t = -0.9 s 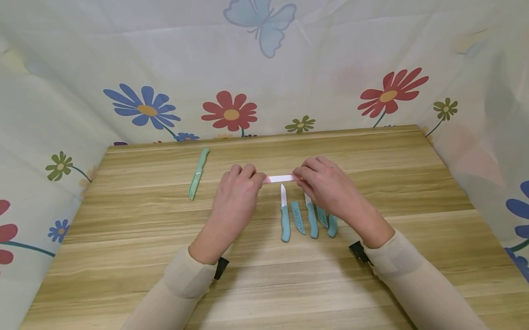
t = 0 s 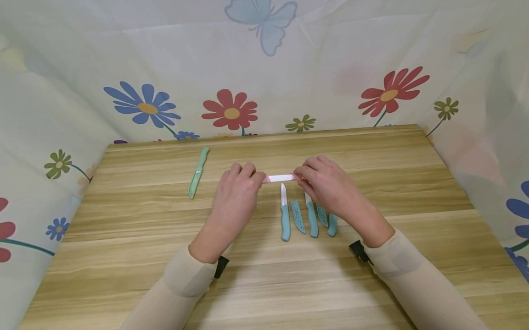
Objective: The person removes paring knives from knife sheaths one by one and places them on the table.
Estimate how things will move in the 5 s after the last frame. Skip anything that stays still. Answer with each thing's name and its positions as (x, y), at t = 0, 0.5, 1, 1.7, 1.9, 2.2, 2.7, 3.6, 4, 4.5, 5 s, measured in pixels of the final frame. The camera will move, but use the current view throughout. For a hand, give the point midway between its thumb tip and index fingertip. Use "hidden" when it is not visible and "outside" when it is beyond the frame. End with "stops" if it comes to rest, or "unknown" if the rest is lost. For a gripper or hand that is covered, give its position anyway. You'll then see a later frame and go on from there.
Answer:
pink-handled paring knife: (266, 179) (266, 179) (264, 178) (259, 177) (256, 177) (253, 176) (248, 178) (248, 200) (252, 205) (254, 208) (256, 208)
pink knife sheath: (298, 178) (298, 177) (300, 176) (303, 174) (303, 174) (302, 173) (296, 178) (272, 187) hidden hidden hidden
blue-handled paring knife: (284, 212) (284, 212) (284, 212) (284, 212) (284, 212) (284, 212) (284, 212) (284, 212) (284, 212) (284, 212) (281, 191)
left hand: (258, 179) (258, 179) (256, 178) (253, 175) (251, 175) (247, 176) (243, 181) (245, 198) (245, 203) (247, 205) (249, 206)
right hand: (289, 178) (289, 178) (291, 177) (297, 174) (296, 175) (295, 175) (285, 175) (268, 194) (264, 205) (261, 207) (260, 202)

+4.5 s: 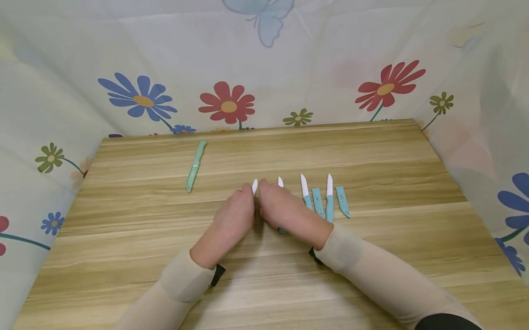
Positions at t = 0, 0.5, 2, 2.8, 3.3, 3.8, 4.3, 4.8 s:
green-handled paring knife: (197, 161) (197, 161) (197, 161) (197, 161) (200, 154) (203, 148) (204, 147) (199, 168)
blue-handled paring knife: (281, 184) (280, 184) (290, 221) stops
left hand: (245, 200) (247, 200) (250, 200) (227, 171) (206, 157) (197, 147) stops
right hand: (259, 201) (258, 196) (268, 200) (255, 182) (248, 181) (242, 183) (240, 184) (238, 183)

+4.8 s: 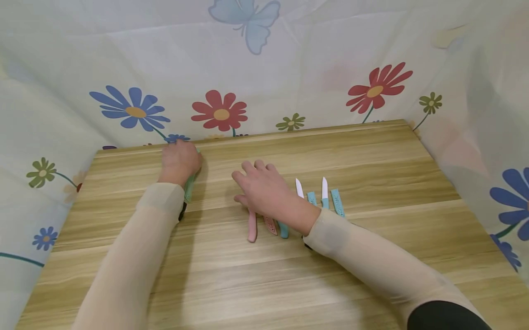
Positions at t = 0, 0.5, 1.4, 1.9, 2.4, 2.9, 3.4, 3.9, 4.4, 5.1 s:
green-handled paring knife: (193, 175) (200, 174) (211, 175) (214, 169) (221, 160) (233, 160) (249, 165) (261, 169) (266, 170) (266, 170)
green knife sheath: (189, 190) (204, 188) (217, 184) (220, 177) (232, 170) (248, 170) (268, 172) (281, 172) (285, 169) (285, 168)
left hand: (191, 154) (192, 164) (196, 165) (196, 157) (200, 150) (214, 147) (228, 155) (237, 163) (240, 167) (241, 168)
right hand: (232, 189) (220, 185) (221, 189) (225, 182) (235, 179) (251, 177) (268, 176) (281, 175) (285, 169) (286, 170)

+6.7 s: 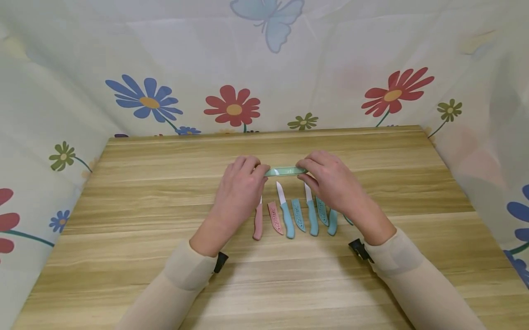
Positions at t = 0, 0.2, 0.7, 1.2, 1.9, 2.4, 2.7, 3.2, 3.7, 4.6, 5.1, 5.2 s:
green-handled paring knife: (272, 172) (272, 172) (273, 174) (276, 178) stops
left hand: (262, 174) (262, 174) (262, 175) (265, 178) (268, 183) stops
right hand: (291, 174) (291, 174) (291, 174) (286, 176) (283, 183) stops

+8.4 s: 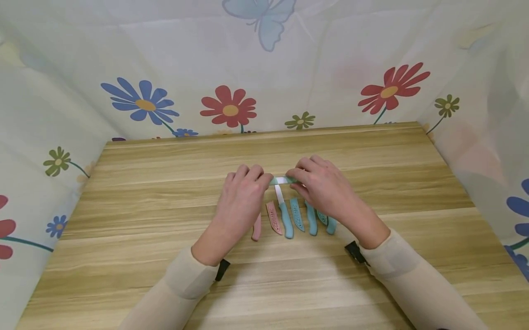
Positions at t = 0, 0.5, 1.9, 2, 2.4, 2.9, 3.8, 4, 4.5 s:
green knife sheath: (293, 181) (294, 180) (296, 178) (296, 178) (296, 177) (297, 176) (299, 174) stops
left hand: (263, 184) (263, 183) (261, 181) (260, 181) (258, 181) (258, 180) (255, 179) stops
right hand: (283, 182) (284, 181) (286, 179) (286, 178) (287, 178) (288, 177) stops

